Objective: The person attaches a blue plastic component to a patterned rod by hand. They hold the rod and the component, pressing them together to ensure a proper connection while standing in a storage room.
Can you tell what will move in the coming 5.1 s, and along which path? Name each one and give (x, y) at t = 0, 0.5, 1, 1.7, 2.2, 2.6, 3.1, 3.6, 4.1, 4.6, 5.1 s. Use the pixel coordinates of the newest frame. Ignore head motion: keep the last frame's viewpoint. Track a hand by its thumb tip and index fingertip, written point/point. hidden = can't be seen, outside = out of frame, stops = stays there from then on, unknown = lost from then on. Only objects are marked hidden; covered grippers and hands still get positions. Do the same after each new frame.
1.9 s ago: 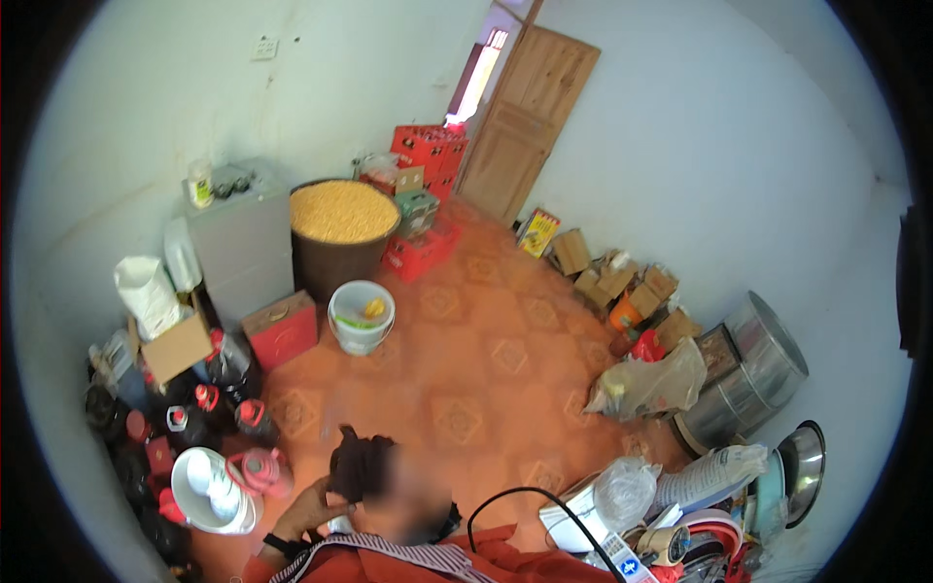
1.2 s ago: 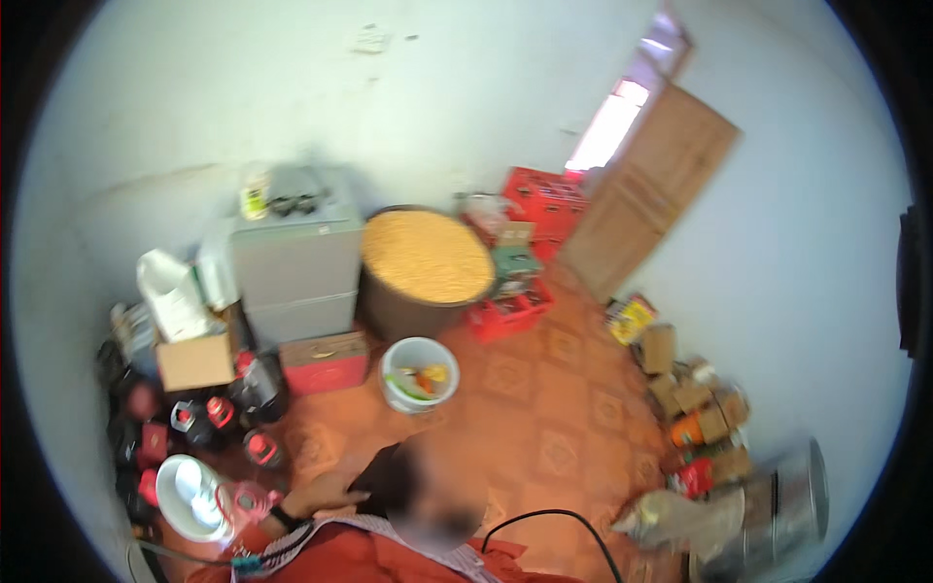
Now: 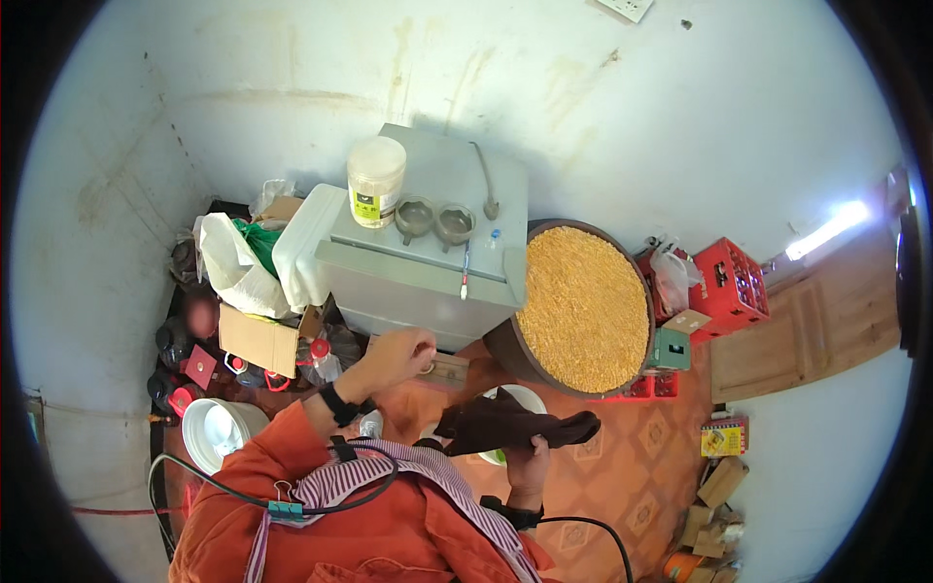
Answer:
dark brown cloth: (507, 424) (552, 357) (558, 339) (545, 334) (529, 337) (518, 329) (534, 331) (527, 331) (532, 334) (552, 354) (562, 350)
blue patterned rod: (465, 270) (466, 252) (481, 234) (430, 203) (412, 246) (366, 238) (408, 154) (386, 126) (416, 113) (444, 120) (527, 249)
white jar with green label: (375, 182) (375, 182) (375, 182) (375, 182) (375, 182) (375, 182) (380, 182) (374, 171) (399, 146) (424, 150) (422, 147)
left hand: (432, 354)/(429, 349) (463, 286)/(452, 281) (463, 287)/(455, 284) (410, 252)/(403, 254) (410, 301)/(405, 293) (362, 260)/(359, 250) (388, 190)/(373, 134) (382, 164)/(362, 129) (406, 148)/(392, 110) (429, 152)/(421, 114) (483, 247)/(481, 215)
right hand: (532, 438)/(530, 415) (550, 384)/(545, 368) (548, 371)/(548, 351) (544, 361)/(542, 342) (542, 354)/(532, 338) (532, 350)/(523, 335) (533, 358)/(531, 348) (527, 361)/(526, 346) (524, 365)/(523, 353) (541, 386)/(540, 370) (545, 378)/(543, 367)

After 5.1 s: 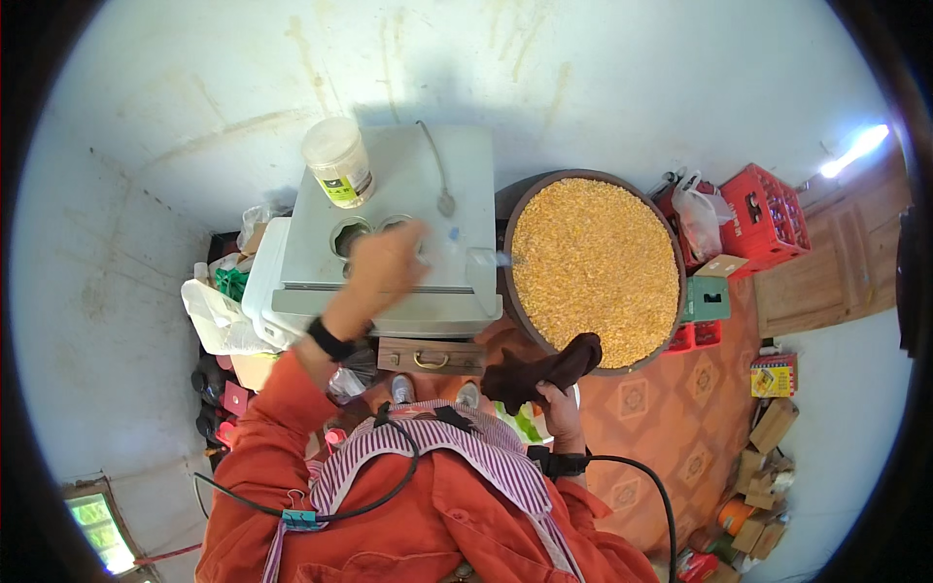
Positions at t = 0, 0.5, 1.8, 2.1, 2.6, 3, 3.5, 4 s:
dark brown cloth: (541, 373) (561, 374) (598, 377) (591, 374) (581, 355) (517, 250) (438, 256) (438, 256)
blue patterned rod: (478, 258) (526, 282) (488, 213) (485, 194) (308, 243) (237, 333) (279, 326) (378, 307)
small blue binder clip: (453, 233) (453, 233) hidden hidden (403, 319) (340, 406) (343, 368) hidden
left hand: (430, 264)/(419, 227) (494, 294)/(477, 272) (456, 232)/(455, 227) (452, 234)/(454, 229) (407, 312)/(412, 284) (346, 384)/(352, 372) (348, 362)/(354, 370) (409, 360)/(419, 371)
right hand: (541, 385)/(541, 369) (561, 384)/(558, 372) (600, 386)/(606, 369) (600, 381)/(605, 364) (594, 357)/(598, 337) (539, 228)/(528, 217) (480, 265)/(489, 236) (422, 374)/(412, 348)

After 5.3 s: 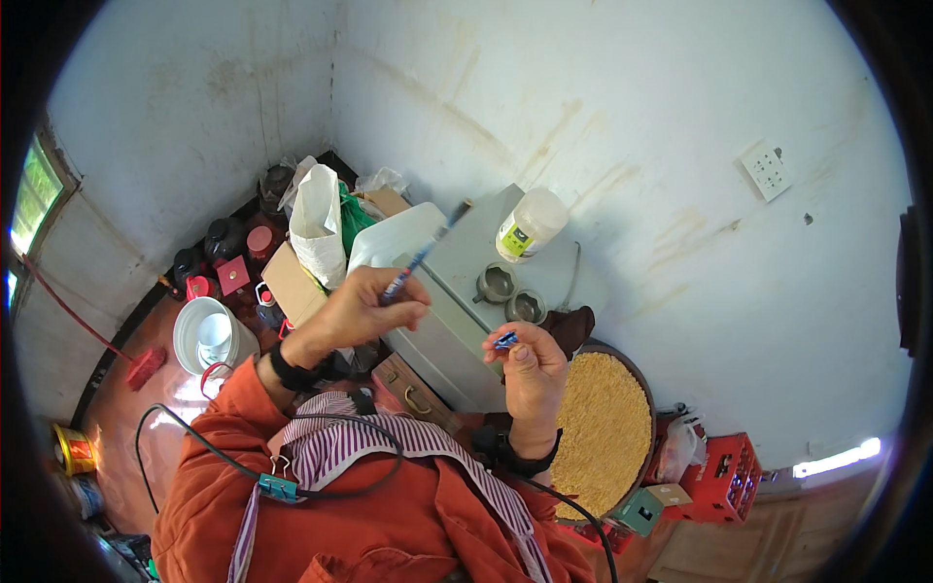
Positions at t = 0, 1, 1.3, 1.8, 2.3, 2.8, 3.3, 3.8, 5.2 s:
blue patterned rod: (424, 254) (424, 313) (430, 323) (400, 395) (552, 487) (533, 469) (538, 460) (533, 459) (519, 458)
small blue binder clip: (506, 341) (497, 390) (497, 405) (471, 407) (495, 300) (578, 405) (547, 458) hidden (510, 417)
left hand: (421, 313)/(423, 307) (401, 353)/(402, 353) (392, 376)/(397, 370) (372, 435)/(384, 423) (494, 476)/(529, 468) (500, 457)/(519, 448) (513, 457)/(525, 452) (508, 455)/(520, 448) (480, 438)/(497, 419)
right hand: (521, 350)/(505, 330) (506, 391)/(507, 386) (503, 407)/(508, 399) (483, 400)/(486, 389) (506, 310)/(505, 303) (582, 409)/(581, 402) (559, 464)/(564, 446) (554, 463)/(558, 449) (524, 424)/(531, 405)

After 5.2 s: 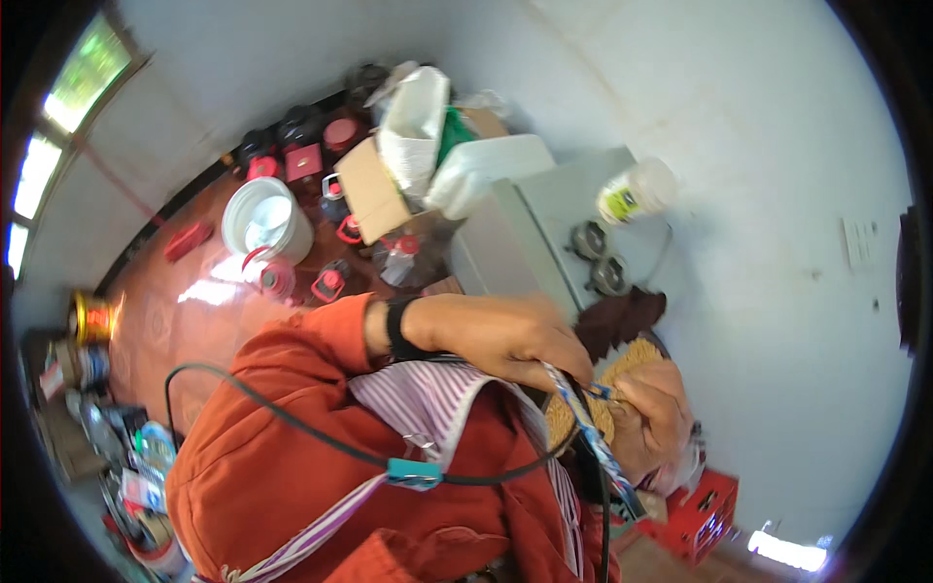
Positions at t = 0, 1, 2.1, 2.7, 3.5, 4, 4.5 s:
blue patterned rod: (592, 436) (541, 449) (533, 421) (535, 446) (557, 349) (559, 389) (570, 342)
small blue binder clip: (601, 391) (568, 410) (556, 410) (550, 409) (544, 406) (547, 411) (535, 407)
left hand: (561, 403)/(582, 386) (553, 404)/(580, 397) (555, 401)/(573, 398) (552, 408)/(569, 405) (549, 403)/(562, 408) (548, 409)/(549, 410) (542, 403)/(553, 407)
right hand: (614, 403)/(625, 384) (595, 417)/(615, 405) (581, 417)/(606, 412) (579, 424)/(598, 416) (566, 419)/(591, 413) (568, 428)/(591, 416) (560, 423)/(582, 409)

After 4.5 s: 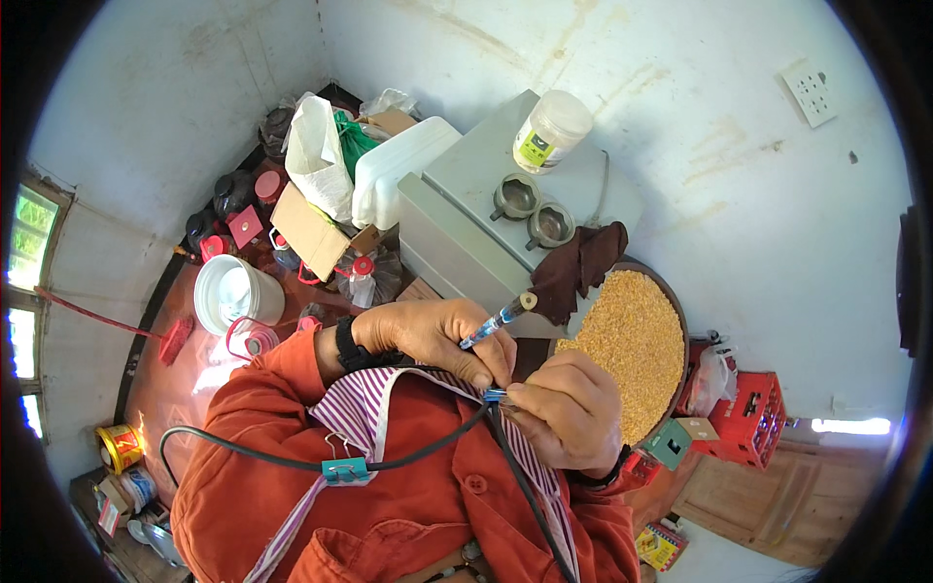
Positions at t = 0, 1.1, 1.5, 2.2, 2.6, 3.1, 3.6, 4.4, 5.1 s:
blue patterned rod: (496, 322) (213, 170) (316, 80) (414, 131) (511, 195) (597, 273) (564, 282) (551, 289) (532, 273)
small blue binder clip: (493, 395) (479, 417) (479, 417) (472, 450) (493, 419) (518, 379) (540, 342) (537, 350) (536, 372)
left hand: (487, 394)/(502, 393) (223, 147)/(254, 135) (352, 101)/(374, 106) (414, 318)/(415, 311) (468, 301)/(489, 287) (548, 368)/(563, 347) (530, 362)/(541, 348) (509, 376)/(522, 361) (508, 358)/(519, 351)
right hand: (508, 410)/(518, 393) (622, 339)/(616, 334) (565, 354)/(565, 329) (496, 441)/(473, 426) (526, 362)/(523, 355) (551, 364)/(551, 348) (540, 352)/(557, 325) (521, 370)/(536, 343) (546, 389)/(562, 377)

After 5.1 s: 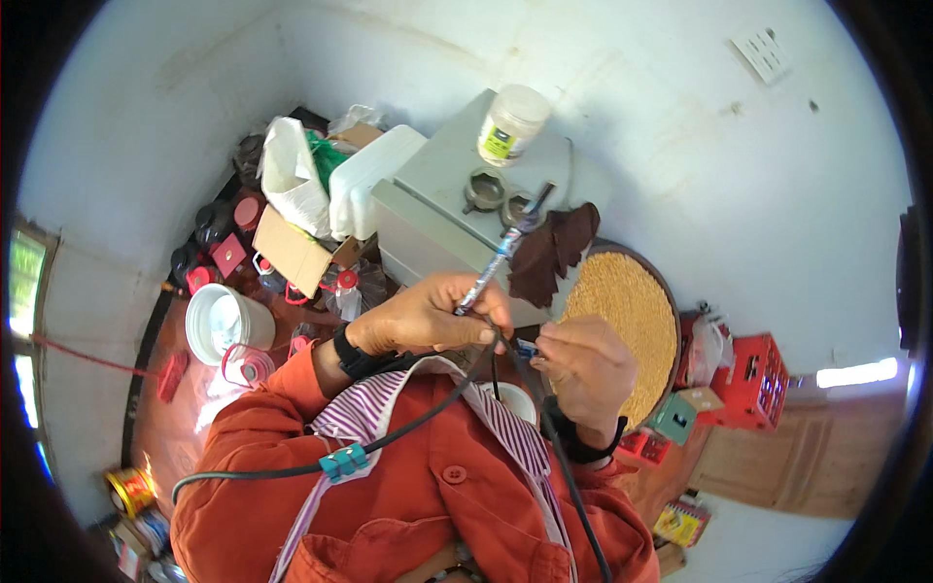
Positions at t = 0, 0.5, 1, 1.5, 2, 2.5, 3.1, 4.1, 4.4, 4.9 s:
blue patterned rod: (504, 249) (502, 261) (492, 259) (512, 276) (627, 470) (624, 432) (616, 495) (588, 368) (570, 341) (541, 332)
small blue binder clip: (523, 348) (617, 316) (715, 227) (714, 272) (727, 410) (649, 530) outside (639, 456) (646, 408) (652, 357)
left hand: (492, 334)/(502, 325) (498, 335)/(506, 330) (485, 341)/(497, 331) (517, 341)/(528, 339) (629, 434)/(613, 420) (637, 433)/(623, 415) (607, 473)/(611, 470) (574, 363)/(580, 355) (553, 345)/(557, 334) (516, 356)/(516, 344)
right hand: (533, 358)/(546, 343) (640, 328)/(619, 317) (720, 244)/(718, 238) (722, 294)/(718, 286) (741, 434)/(741, 410) (706, 541)/(713, 520) outside (682, 479)/(701, 431) (677, 437)/(692, 386) (678, 388)/(678, 351)

